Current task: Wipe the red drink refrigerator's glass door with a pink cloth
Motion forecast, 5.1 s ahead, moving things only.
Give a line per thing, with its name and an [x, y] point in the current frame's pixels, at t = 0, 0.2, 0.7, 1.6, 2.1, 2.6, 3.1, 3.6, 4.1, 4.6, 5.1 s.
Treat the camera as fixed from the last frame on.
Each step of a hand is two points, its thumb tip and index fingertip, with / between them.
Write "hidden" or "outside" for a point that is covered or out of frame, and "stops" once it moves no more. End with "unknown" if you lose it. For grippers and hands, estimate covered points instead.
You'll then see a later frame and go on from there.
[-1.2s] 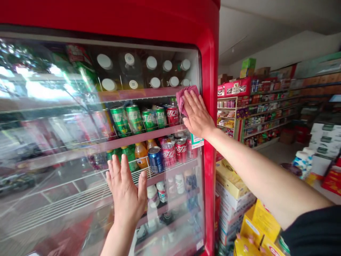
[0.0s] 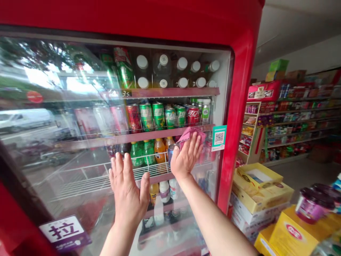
pink cloth: [191, 137] [145, 140] [185, 106] [218, 77] [180, 79] [209, 69] [12, 73] [141, 77] outside outside [113, 116]
left hand: [147, 173]/[128, 154] [138, 172]/[117, 153] [149, 164]/[128, 143] [161, 116]/[148, 85] [151, 111]/[136, 83] [72, 114]/[41, 82] [11, 121]/outside outside outside outside outside
right hand: [176, 147]/[190, 133] [137, 157]/[135, 140] [176, 120]/[181, 100] [200, 83]/[216, 67] [176, 99]/[173, 76] [191, 75]/[211, 62] [19, 99]/[2, 66] [126, 89]/[143, 70] outside outside [100, 128]/[112, 109]

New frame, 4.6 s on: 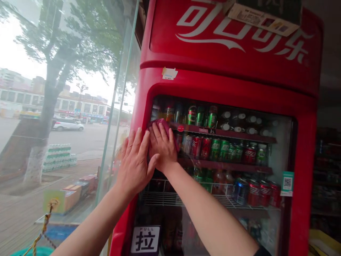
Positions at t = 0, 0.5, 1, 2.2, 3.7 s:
pink cloth: [160, 128] [224, 146] [164, 169] [227, 158] outside
left hand: [158, 155]/[151, 132] [163, 183]/[150, 160] [171, 191]/[158, 170] [236, 183]/[218, 165] unknown
right hand: [150, 143]/[148, 128] [209, 152]/[221, 141] [156, 188]/[150, 174] [229, 169]/[221, 158] outside

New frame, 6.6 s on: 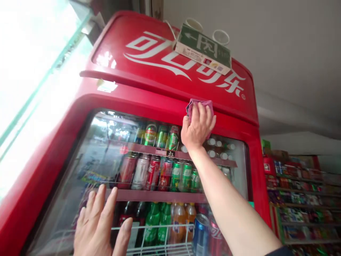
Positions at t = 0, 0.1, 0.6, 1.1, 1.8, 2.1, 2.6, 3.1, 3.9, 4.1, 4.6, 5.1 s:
pink cloth: [199, 110] [185, 106] [116, 95] [70, 191] [97, 150] [81, 200] [166, 185] [90, 209] [208, 205] [217, 204] [215, 201] [161, 211]
left hand: [125, 219]/[116, 190] [114, 221]/[104, 191] [38, 252]/[19, 210] outside outside outside outside/[13, 243] outside/[51, 230] outside/[145, 241] outside/[143, 248] outside/[133, 250] outside/[142, 238]
right hand: [187, 116]/[193, 104] [172, 113]/[177, 101] [95, 100]/[97, 85] [19, 239]/[40, 198] [67, 176]/[72, 152] [34, 245]/[34, 217] [150, 203]/[159, 181] [52, 246]/[58, 214] [197, 228]/[197, 206] [209, 225]/[210, 202] [200, 216]/[209, 196] [145, 239]/[146, 213]

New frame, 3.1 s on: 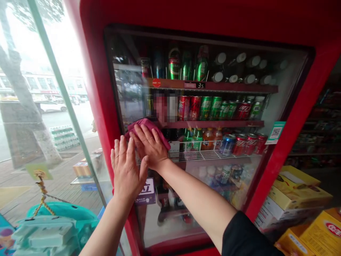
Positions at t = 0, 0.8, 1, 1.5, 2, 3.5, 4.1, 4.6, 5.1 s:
pink cloth: [147, 131] [237, 125] [246, 124] [245, 121] [197, 130] [263, 92] [235, 94] [294, 79] [286, 75]
left hand: [147, 157]/[133, 138] [199, 162]/[192, 143] [199, 164]/[191, 146] [193, 165]/[185, 147] [197, 160]/[189, 143] [240, 136]/[243, 115] [238, 123]/[241, 101] [223, 117]/[229, 95] [197, 117]/[196, 94]
right hand: [136, 147]/[129, 133] [225, 139]/[228, 125] [235, 137]/[240, 123] [228, 132]/[240, 118] [189, 145]/[187, 131] [250, 108]/[258, 90] [225, 112]/[223, 97] [272, 92]/[288, 74] [266, 77]/[287, 66]

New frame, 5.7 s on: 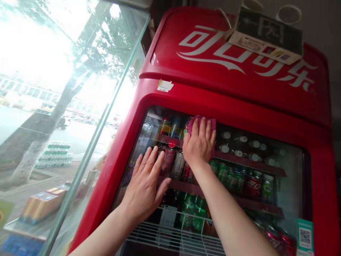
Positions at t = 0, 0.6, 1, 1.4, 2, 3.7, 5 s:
pink cloth: [201, 127] [158, 119] [134, 158] [130, 86] [120, 150] outside outside
left hand: [167, 177]/[165, 153] [127, 180]/[122, 150] [109, 194]/[103, 163] [99, 188]/[88, 154] [79, 191]/[69, 156] outside outside
right hand: [188, 134]/[196, 119] [142, 126]/[144, 112] [129, 161]/[130, 162] [123, 100]/[123, 85] [93, 178]/[99, 169] outside outside

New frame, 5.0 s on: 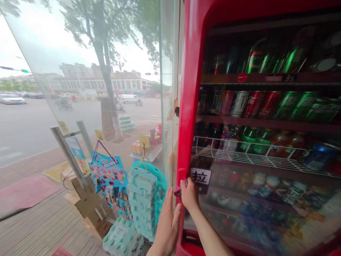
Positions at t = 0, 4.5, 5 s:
pink cloth: [180, 188] outside outside
left hand: [177, 204]/[172, 189] outside outside
right hand: [183, 180]/[181, 180] outside outside/[163, 252]

